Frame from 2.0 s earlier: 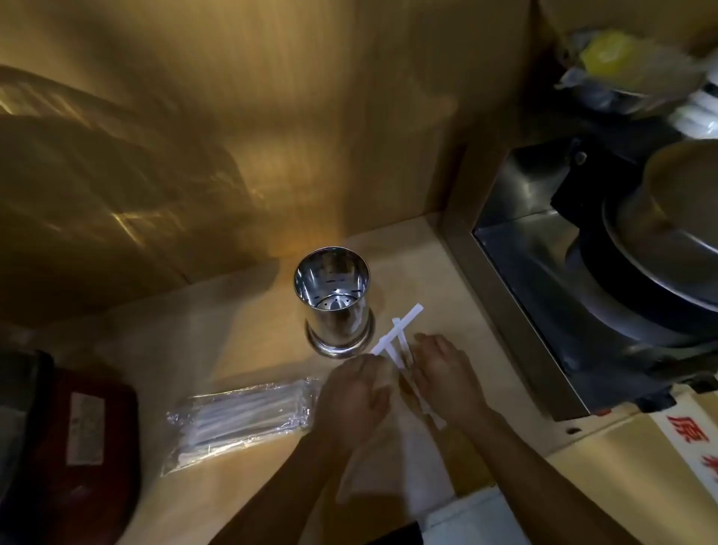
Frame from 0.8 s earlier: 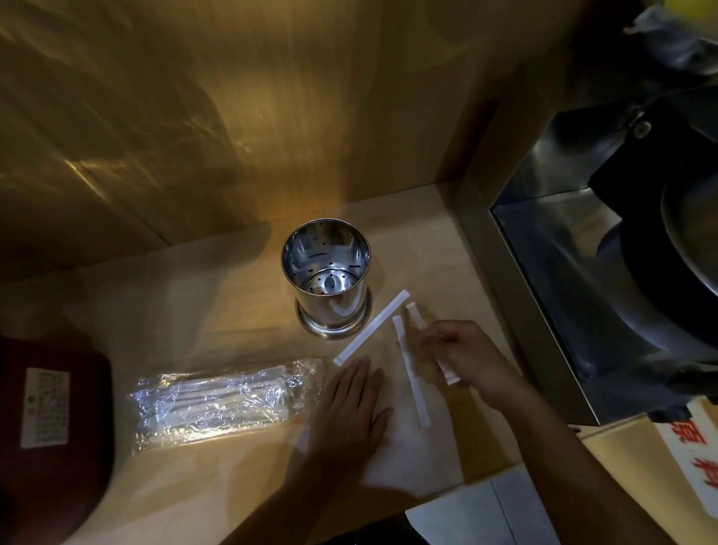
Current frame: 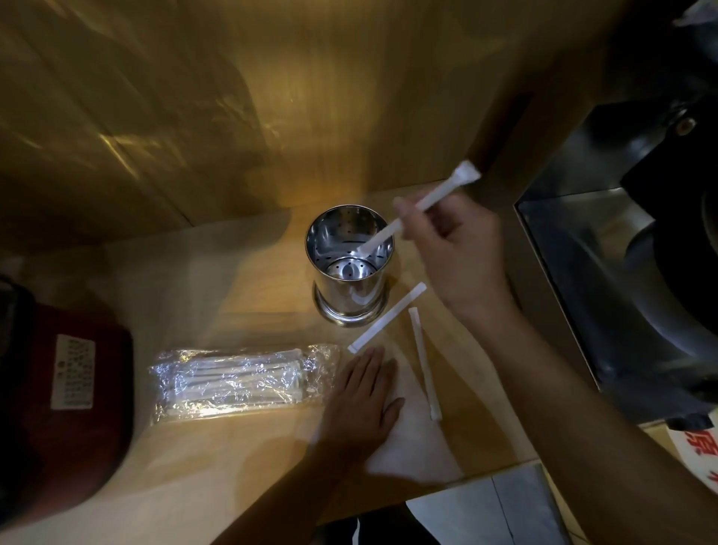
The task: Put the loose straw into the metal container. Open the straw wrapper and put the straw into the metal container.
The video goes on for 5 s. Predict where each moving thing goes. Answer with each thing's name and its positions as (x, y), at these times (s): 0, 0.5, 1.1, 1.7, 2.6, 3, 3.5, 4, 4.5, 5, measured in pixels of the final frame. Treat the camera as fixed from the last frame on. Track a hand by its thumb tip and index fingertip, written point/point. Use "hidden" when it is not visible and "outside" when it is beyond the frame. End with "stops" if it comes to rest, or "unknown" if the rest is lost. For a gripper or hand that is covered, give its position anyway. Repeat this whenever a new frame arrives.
white paper-wrapped straw: (415, 210) (335, 254) (335, 254) (335, 254) (335, 254) (335, 254) (335, 254) hidden hidden hidden
white paper-wrapped straw: (425, 364) (425, 364) (427, 364) (412, 329) (403, 298) (379, 225) hidden hidden hidden hidden
white paper-wrapped straw: (387, 318) (387, 318) (387, 318) (387, 318) (391, 295) (369, 219) hidden hidden hidden hidden
bundle of white wrapped straws: (236, 381) (236, 381) (236, 381) (236, 381) (236, 381) (236, 381) (236, 381) (220, 389) (259, 393) (245, 376)
clear plastic wrapper: (245, 383) (245, 383) (245, 383) (245, 383) (245, 383) (245, 383) (245, 383) (226, 391) (258, 394) (241, 366)
left hand: (398, 398)/(386, 369) (398, 392)/(387, 371) (398, 398)/(389, 367) (399, 399)/(388, 367) (402, 398)/(391, 367) (403, 399)/(393, 366) (403, 410)/(396, 373) (277, 360)/(279, 340) (246, 413)/(242, 345) (250, 409)/(243, 378)
right hand: (400, 198)/(393, 215) (376, 245)/(373, 245) (412, 341)/(420, 343) (397, 337)/(381, 313) (370, 286)/(390, 310) (351, 215)/(369, 239) (334, 237)/(339, 243) (267, 337)/(272, 336) (296, 405)/(278, 351) (302, 396)/(296, 373)

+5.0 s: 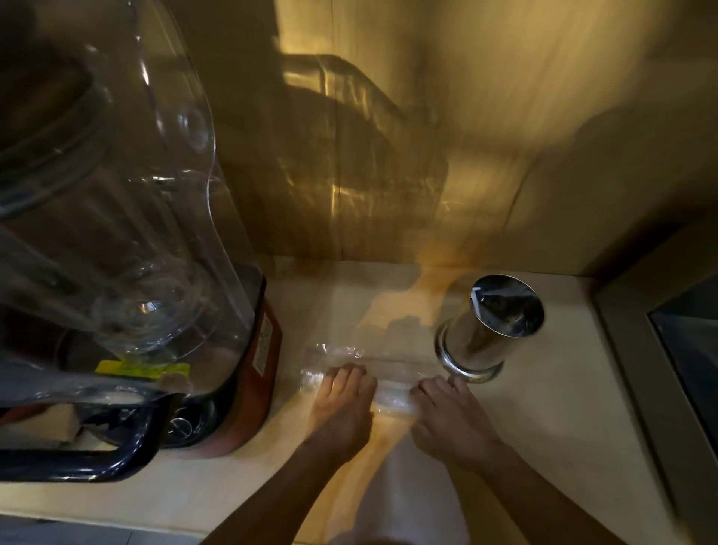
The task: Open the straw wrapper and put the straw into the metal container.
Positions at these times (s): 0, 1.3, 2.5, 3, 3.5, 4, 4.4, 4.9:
bundle of white wrapped straws: (379, 391) (374, 389) (373, 384) (375, 441) (374, 457) (361, 452) (360, 442) (371, 378)
clear plastic wrapper: (379, 381) (375, 349) (382, 332) (383, 371) (376, 378) (344, 375) (347, 375) (359, 304)
left hand: (373, 422)/(371, 393) (352, 399)/(358, 376) (341, 387)/(355, 359) (373, 437)/(372, 393) (374, 475)/(375, 429) (433, 357)/(446, 340) (416, 299)/(418, 287) (413, 231)/(421, 236)
right hand: (419, 427)/(416, 404) (420, 442)/(416, 410) (423, 414)/(416, 394) (408, 425)/(405, 426) (421, 405)/(420, 399) (417, 374)/(408, 375) (423, 401)/(425, 408) (445, 385)/(440, 391)

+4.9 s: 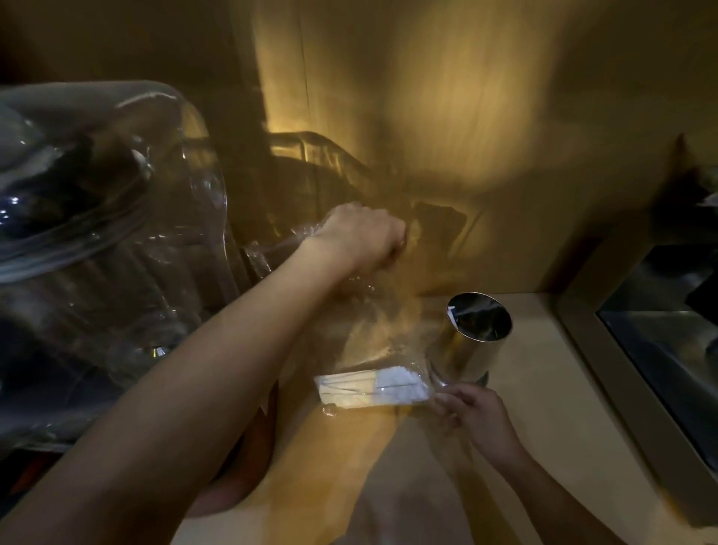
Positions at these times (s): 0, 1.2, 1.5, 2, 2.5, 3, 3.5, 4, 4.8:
bundle of white wrapped straws: (372, 388) (632, 351) (717, 351) (673, 343) (600, 341) (566, 351) (601, 296) (671, 335) (666, 314)
clear plastic wrapper: (353, 323) (506, 280) (561, 267) (575, 279) (561, 281) (571, 285) (633, 245) (698, 247) (619, 236)
left hand: (391, 255)/(398, 259) (488, 201)/(487, 199) (528, 181)/(526, 183) (515, 193)/(512, 194) (557, 211)/(545, 216) (620, 191)/(604, 196) (661, 139)/(644, 146) (682, 139)/(669, 151) (543, 167)/(544, 175)
right hand: (438, 396)/(434, 401) outside outside outside outside outside (689, 359)/(702, 350) outside outside

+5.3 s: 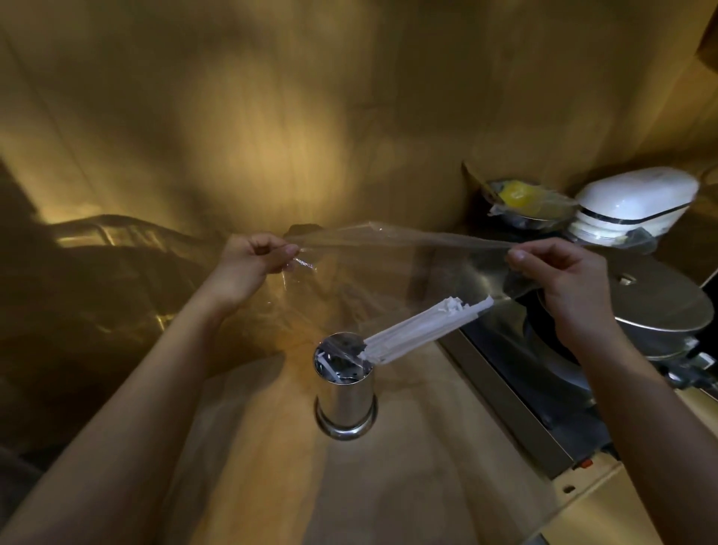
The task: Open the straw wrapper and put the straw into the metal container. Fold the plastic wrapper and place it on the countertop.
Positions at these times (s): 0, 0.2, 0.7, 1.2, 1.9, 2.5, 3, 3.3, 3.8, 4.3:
bundle of white wrapped straws: (421, 330) (415, 323) (375, 330) (372, 328) (356, 324) (341, 355) (332, 357) stops
clear plastic wrapper: (381, 287) (371, 287) (351, 278) (342, 275) (317, 278) (307, 260) (304, 258) (312, 251) (306, 254) (308, 265)
left hand: (294, 249)/(299, 251) (281, 247)/(286, 254) (256, 267)/(258, 271) (245, 269)/(246, 273) (224, 278)/(228, 276) (208, 280)/(211, 276) (217, 288)/(218, 288) (211, 274)/(217, 263) (208, 247)/(223, 255) (225, 277)/(226, 279)
right hand: (510, 252)/(508, 250) (494, 234)/(495, 232) (455, 222)/(456, 214) (415, 295)/(406, 284) (395, 250)/(386, 257) (387, 247)/(384, 240) (379, 245)/(375, 245) (390, 227)/(387, 226) (371, 244)/(372, 240) (375, 253)/(375, 254)

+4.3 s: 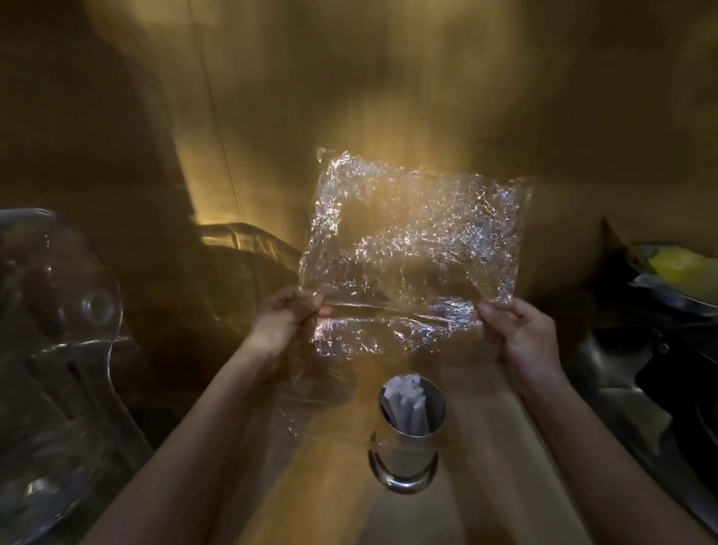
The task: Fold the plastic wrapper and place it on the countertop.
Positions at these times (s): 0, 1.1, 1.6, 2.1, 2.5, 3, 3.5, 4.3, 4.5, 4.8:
clear plastic wrapper: (404, 303) (399, 302) (392, 380) (395, 358) (390, 359) (343, 378) (361, 364) (359, 358) (360, 364) (370, 378)
left hand: (323, 298)/(323, 300) (280, 291)/(300, 285) (275, 290)/(314, 308) (312, 340)/(314, 343) (296, 336)/(288, 345) (317, 333)/(313, 339) (254, 305)/(302, 302) (313, 355)/(314, 353) (312, 359)/(314, 356) (313, 363)/(316, 357)
right hand: (479, 306)/(479, 307) (489, 312)/(479, 298) (499, 318)/(493, 329) (477, 342)/(468, 340) (467, 358)/(467, 357) (393, 374)/(392, 320) (411, 329)/(418, 323) (406, 363)/(404, 356) (410, 372)/(408, 363) (420, 372)/(414, 364)

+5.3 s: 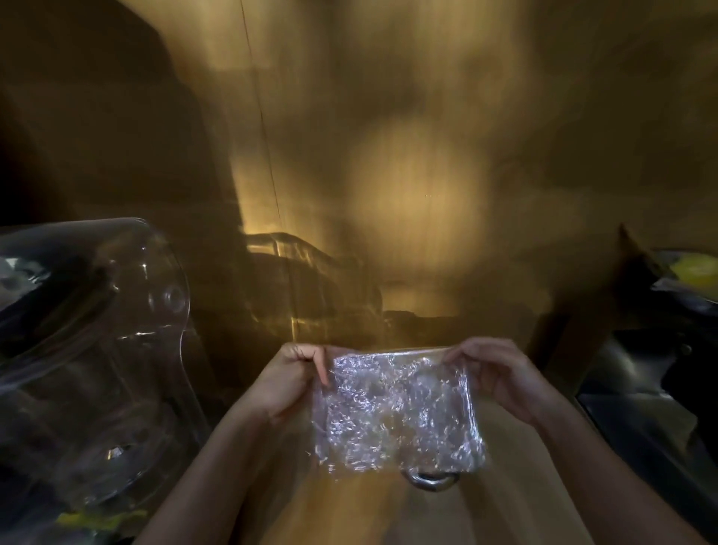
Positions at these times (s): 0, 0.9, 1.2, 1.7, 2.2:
clear plastic wrapper: (397, 412) (378, 396) (364, 402) (358, 419) (340, 476)
left hand: (315, 381)/(327, 387) (368, 391)/(368, 386) (360, 396)/(358, 390) (345, 414)/(348, 409) (320, 490)/(314, 476)
right hand: (459, 359)/(448, 360) (417, 375)/(433, 336) (394, 404)/(413, 407) (394, 427)/(396, 433) (374, 492)/(374, 487)

